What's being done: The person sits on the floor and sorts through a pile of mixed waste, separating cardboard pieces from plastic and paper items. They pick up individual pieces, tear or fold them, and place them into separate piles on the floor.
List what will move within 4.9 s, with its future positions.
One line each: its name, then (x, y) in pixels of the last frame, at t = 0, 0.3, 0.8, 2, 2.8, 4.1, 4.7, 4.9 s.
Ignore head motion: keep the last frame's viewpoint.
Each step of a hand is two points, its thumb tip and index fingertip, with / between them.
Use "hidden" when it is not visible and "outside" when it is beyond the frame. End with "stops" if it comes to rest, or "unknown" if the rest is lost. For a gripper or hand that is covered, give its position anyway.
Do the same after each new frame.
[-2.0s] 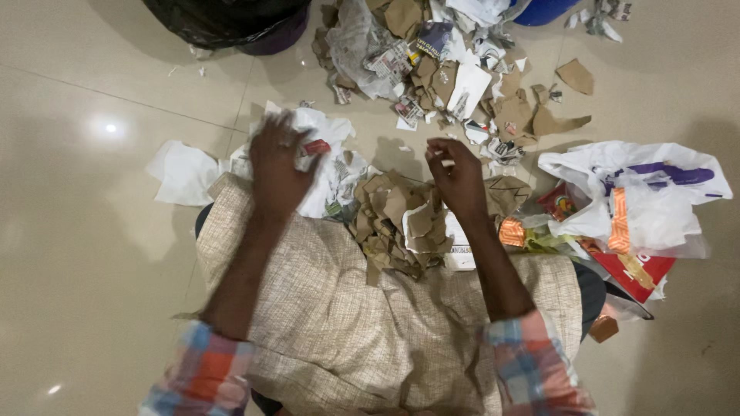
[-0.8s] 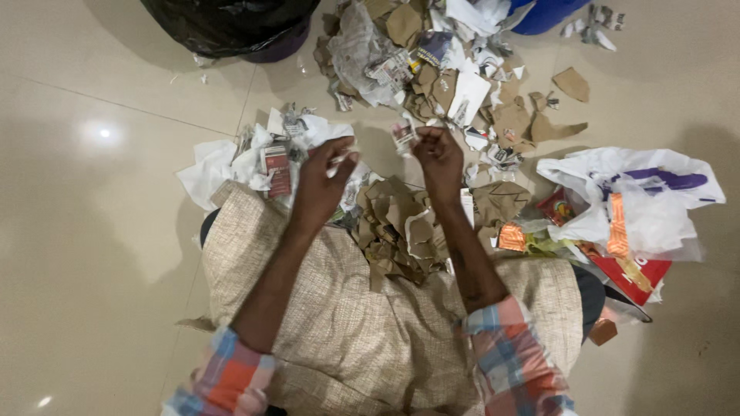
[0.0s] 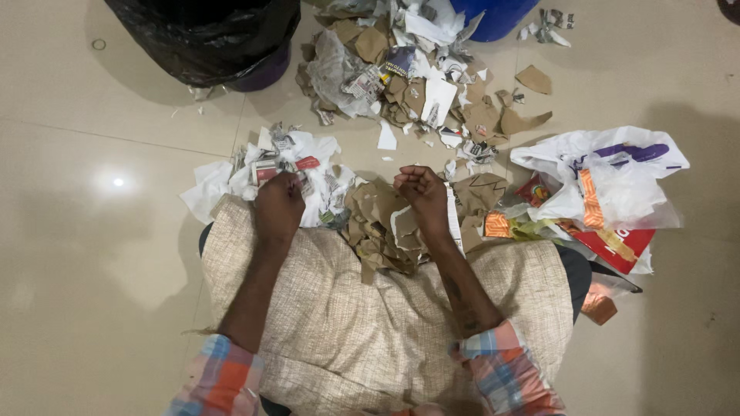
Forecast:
torn newspaper piece: (364, 82) (364, 82) (368, 84) (393, 135) (289, 167) (285, 180) stops
crumpled clear plastic bag: (335, 72) (335, 72) (335, 72) (335, 72) (335, 72) (321, 89) (344, 114) (374, 163)
left hand: (298, 186)/(299, 180) (304, 187)/(295, 163) (348, 191)/(344, 169) (350, 191)/(348, 173) (301, 180)/(299, 166) (332, 196)/(333, 178) (336, 194)/(334, 172) (358, 187)/(350, 161)
right hand: (399, 185)/(402, 171) (395, 174)/(396, 164) (368, 116)/(368, 98) (394, 146)/(403, 150) (401, 213)/(405, 196) (328, 138)/(329, 115) (361, 140)/(360, 128) (391, 180)/(397, 158)

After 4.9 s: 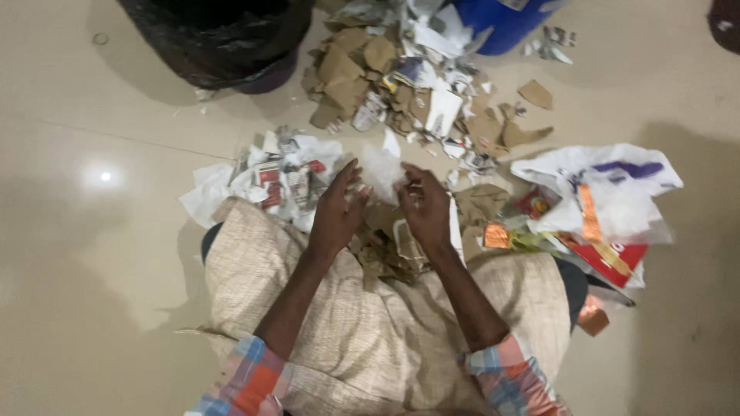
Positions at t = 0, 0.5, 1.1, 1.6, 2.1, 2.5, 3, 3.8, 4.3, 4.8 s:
crumpled clear plastic bag: (382, 171) (429, 208) (612, 206) stops
small red and white carton scrap: (454, 147) (454, 147) (454, 147) (454, 147) (454, 147) (454, 147) (447, 144) (425, 187) (413, 235) (403, 256)
left hand: (365, 194)/(357, 168) (419, 221)/(416, 220) (423, 237)/(432, 218) (437, 246)/(439, 225) (435, 255)/(435, 227) (444, 202)/(445, 184) (436, 162)/(448, 144) (422, 190)/(424, 182) (404, 237)/(404, 219) (394, 244)/(393, 229)
right hand: (397, 188)/(403, 167) (442, 218)/(442, 205) (589, 228)/(597, 218) (587, 228)/(618, 224) (442, 216)/(451, 198) (449, 212)/(459, 202) (465, 205)/(469, 195) (461, 207)/(464, 193) (424, 246)/(420, 244) (426, 251)/(433, 245)

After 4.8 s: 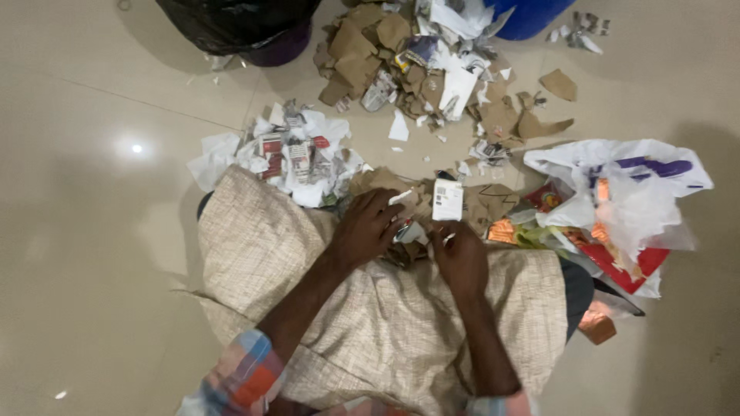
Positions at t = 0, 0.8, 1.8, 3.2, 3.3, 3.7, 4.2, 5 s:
triangular white paper scrap: (398, 127) (395, 119) (402, 185) (289, 163) (289, 163) (289, 163) (289, 163) hidden
crumpled newspaper piece: (378, 91) (378, 91) (378, 91) (378, 91) (372, 90) (375, 93) (404, 132) (350, 157)
left hand: (399, 219)/(400, 203) (391, 199)/(388, 176) (398, 196)/(400, 187) (359, 182)/(358, 173) (359, 183)/(358, 175) (360, 183)/(357, 175) (361, 180)/(359, 173) (350, 167)/(353, 163)
right hand: (432, 229)/(440, 224) (393, 134)/(403, 116) (406, 198)/(411, 180) (376, 124)/(381, 101) (375, 119)/(379, 96) (385, 117)/(384, 100) (411, 142)/(417, 133) (448, 203)/(455, 191)

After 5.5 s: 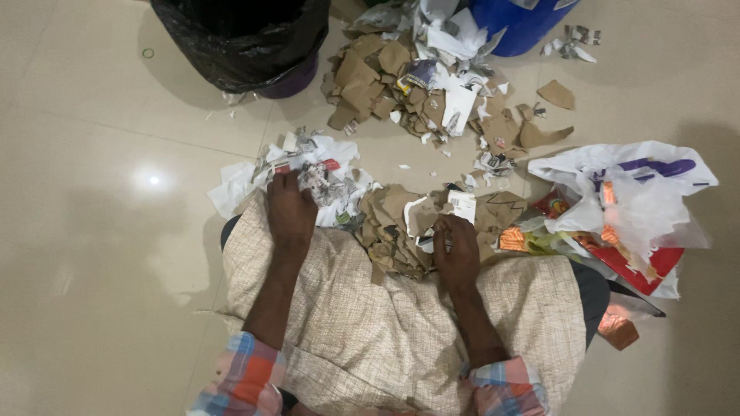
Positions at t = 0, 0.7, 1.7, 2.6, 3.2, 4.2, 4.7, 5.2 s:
crumpled newspaper piece: (317, 181) (304, 191) stops
large creased brown cardboard piece: (348, 110) (348, 110) (360, 117) (407, 134) (406, 215) (409, 242) (409, 242) hidden
left hand: (308, 190)/(299, 174) (379, 217)/(372, 195) (377, 212)/(370, 196) (374, 211)/(372, 192) (389, 219)/(389, 208) (399, 245)/(396, 234) (387, 225)/(386, 218) (384, 236)/(383, 221)
right hand: (439, 229)/(443, 218) (392, 173)/(394, 154) (358, 121)/(363, 96) (416, 151)/(420, 149) (420, 231)/(426, 221) (436, 243)/(442, 233) (388, 158)/(391, 148) (363, 150)/(372, 137)

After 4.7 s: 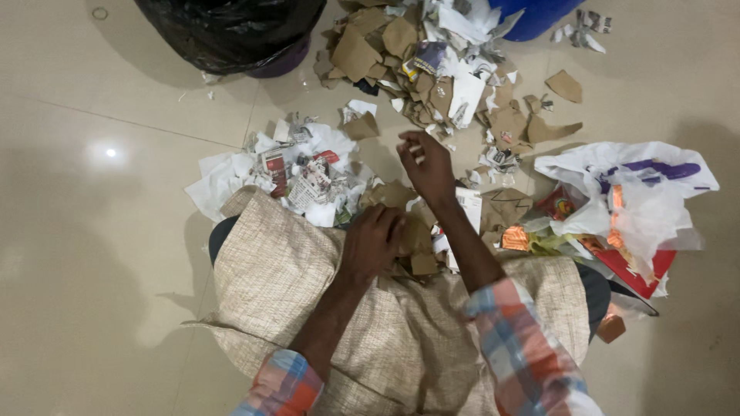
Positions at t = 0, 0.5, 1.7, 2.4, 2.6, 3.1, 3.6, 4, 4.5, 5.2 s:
small brown cardboard piece: (361, 127) (362, 125) (444, 211) (433, 214) (433, 214) (433, 214) (433, 214) (433, 214) (433, 214) hidden
broad torn brown cardboard piece: (508, 125) (508, 125) (508, 125) (508, 125) (508, 125) (499, 118) (489, 127) (492, 133) (499, 149) (436, 222)
left hand: (399, 222)/(398, 215) (396, 233)/(395, 218) (423, 244)/(423, 216) (428, 265)/(431, 228) (430, 258)/(429, 220) (431, 253)/(423, 214) (432, 251)/(424, 214) (429, 250)/(422, 215) (420, 243)/(419, 216) (423, 225)/(422, 211)
right hand: (402, 149)/(405, 137) (368, 134)/(378, 120) (458, 224)/(461, 218) (488, 197)/(494, 192) (511, 156)/(518, 146) (493, 133)/(510, 112) (489, 139)/(506, 114) (504, 133)/(515, 126) (514, 160)/(525, 150) (463, 233)/(466, 215)

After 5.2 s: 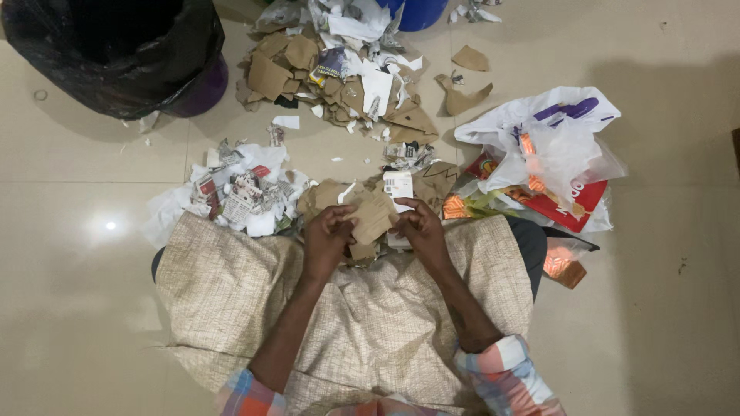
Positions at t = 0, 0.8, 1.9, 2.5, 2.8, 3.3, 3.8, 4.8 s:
broad torn brown cardboard piece: (371, 215) (364, 233) (363, 241) stops
small black and white newspaper scrap: (407, 154) (407, 154) (414, 141) (365, 166) (301, 184) (244, 192) hidden hidden
left hand: (355, 221)/(353, 208) (358, 239)/(348, 219) (347, 230)/(344, 215) (370, 175)/(372, 167) (302, 186)/(305, 180) (247, 199)/(236, 183) (342, 217)/(336, 194) (352, 222)/(343, 197)
right hand: (396, 219)/(397, 202) (416, 199)/(418, 189) (430, 148)/(436, 136) (382, 179)/(387, 159) (398, 184)/(400, 169) (405, 198)/(407, 183) (357, 213)/(360, 185) (417, 134)/(431, 122)

